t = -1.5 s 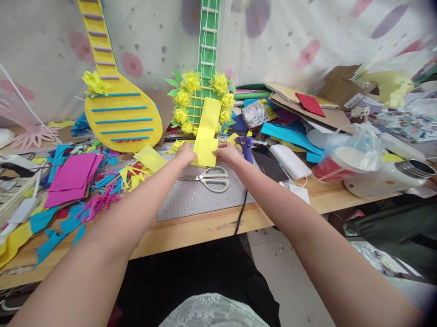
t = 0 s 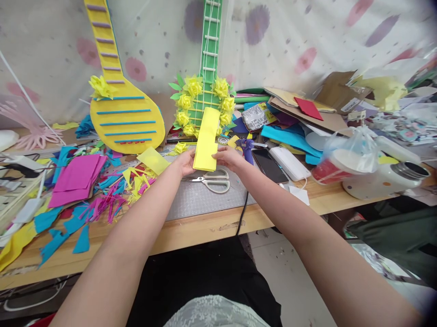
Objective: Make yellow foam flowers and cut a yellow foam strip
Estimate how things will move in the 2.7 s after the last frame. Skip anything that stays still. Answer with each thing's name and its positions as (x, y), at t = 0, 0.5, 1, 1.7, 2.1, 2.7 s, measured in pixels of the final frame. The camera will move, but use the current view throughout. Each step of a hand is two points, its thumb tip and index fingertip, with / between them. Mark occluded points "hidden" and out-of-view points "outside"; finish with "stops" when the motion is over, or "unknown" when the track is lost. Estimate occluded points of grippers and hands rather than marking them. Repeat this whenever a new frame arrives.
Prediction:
long yellow foam strip: (208, 138) (207, 139) (207, 139) (208, 138) (208, 139) (198, 146)
small yellow foam piece: (206, 155) (205, 157) (205, 157) (206, 156) (205, 159) (189, 165)
left hand: (200, 148)/(208, 149) (203, 155)/(207, 153) (203, 155)/(205, 153) (203, 155)/(206, 151) (208, 157)/(209, 154) (196, 164)/(195, 158)
right hand: (212, 158)/(216, 150) (212, 158)/(218, 150) (212, 158)/(217, 151) (212, 158)/(217, 153) (210, 160)/(215, 154) (215, 183)/(212, 177)

